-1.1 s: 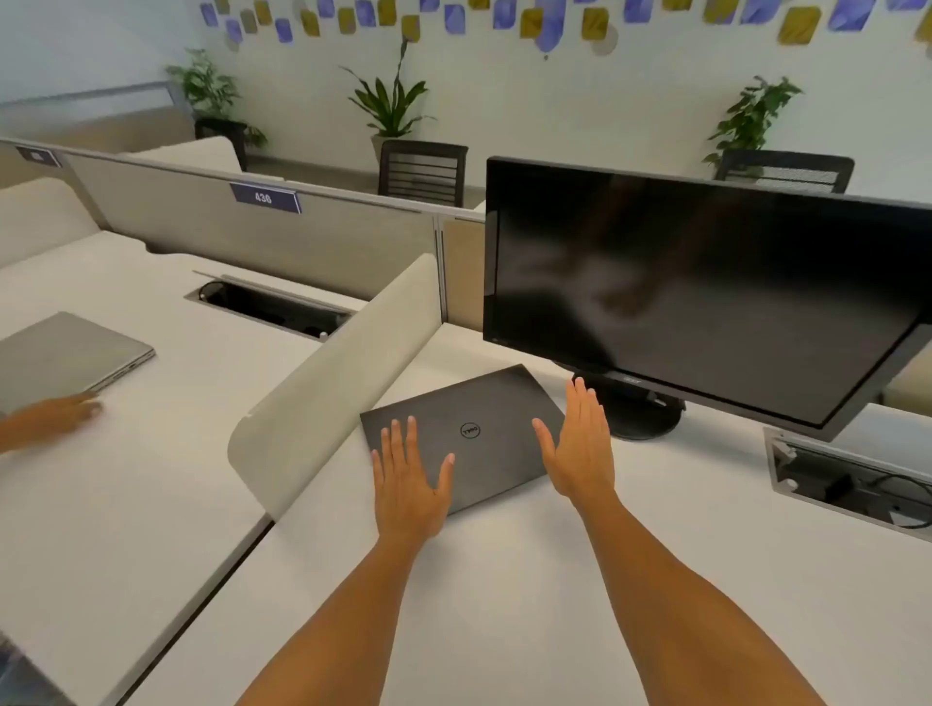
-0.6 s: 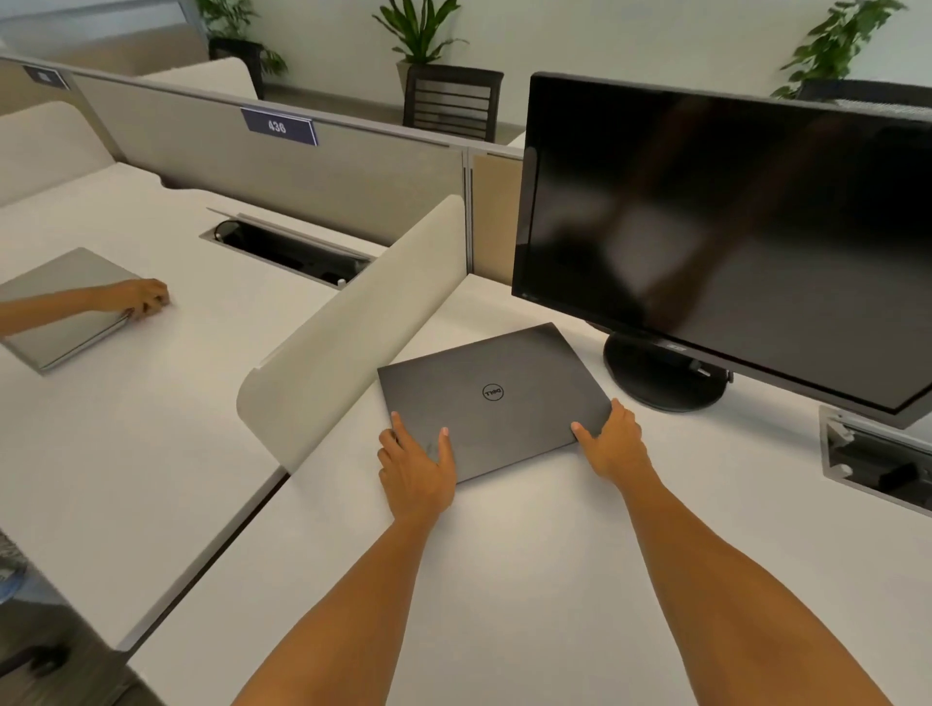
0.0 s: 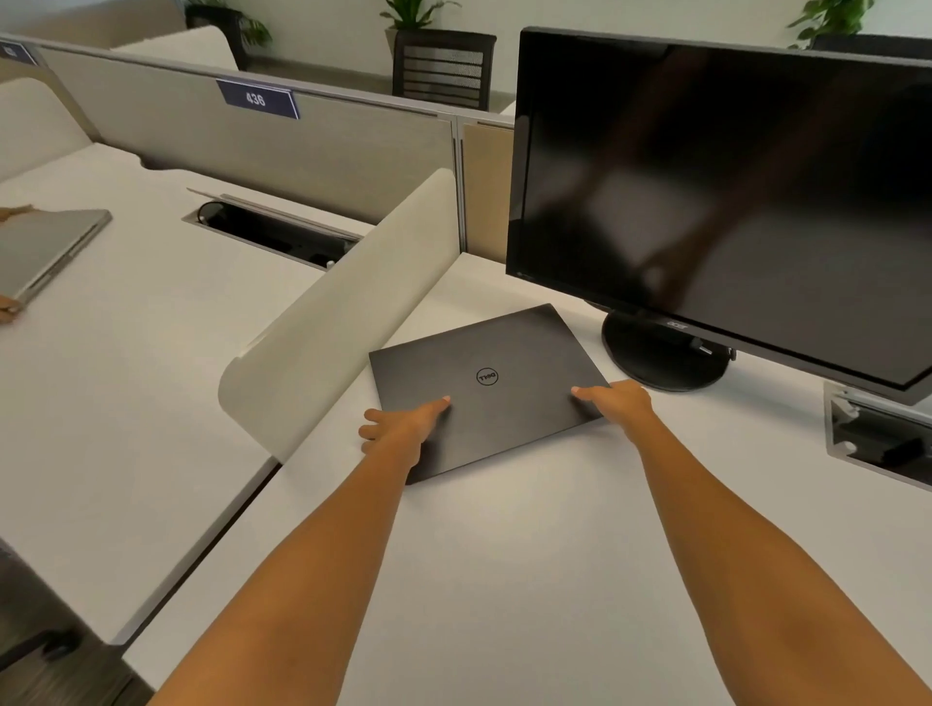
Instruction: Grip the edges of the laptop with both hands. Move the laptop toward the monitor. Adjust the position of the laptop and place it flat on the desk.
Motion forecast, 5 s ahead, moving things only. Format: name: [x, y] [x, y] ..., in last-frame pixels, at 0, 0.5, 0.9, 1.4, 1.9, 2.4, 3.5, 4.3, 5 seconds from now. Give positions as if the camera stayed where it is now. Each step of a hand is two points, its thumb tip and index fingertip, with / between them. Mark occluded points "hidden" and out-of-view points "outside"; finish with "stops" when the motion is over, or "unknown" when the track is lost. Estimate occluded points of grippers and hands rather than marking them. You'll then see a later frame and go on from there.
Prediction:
dark gray Dell laptop: [488, 384] [500, 408] [529, 458] [583, 556] [617, 658] [620, 698] [621, 703] outside outside
left hand: [448, 398]/[377, 419] [459, 425]/[378, 426] [479, 473]/[392, 455] [522, 569]/[435, 521] [546, 656]/[464, 580] [541, 683]/[469, 596] [534, 668]/[485, 539] outside/[488, 570] [537, 705]/[489, 570]
right hand: [573, 386]/[610, 393] [583, 424]/[619, 438] [625, 498]/[656, 513] [698, 649]/[733, 652] outside outside outside outside outside

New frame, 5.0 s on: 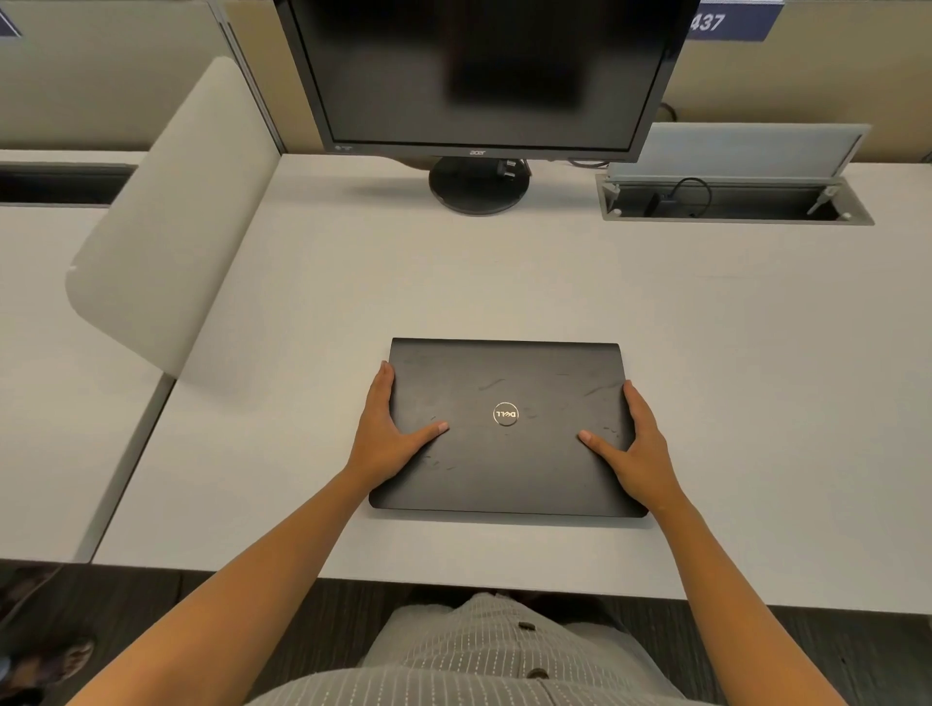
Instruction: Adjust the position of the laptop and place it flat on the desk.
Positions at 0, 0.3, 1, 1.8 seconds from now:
left hand: [445, 425]/[387, 366] [443, 422]/[387, 366] [444, 412]/[417, 364] [445, 414]/[417, 365]

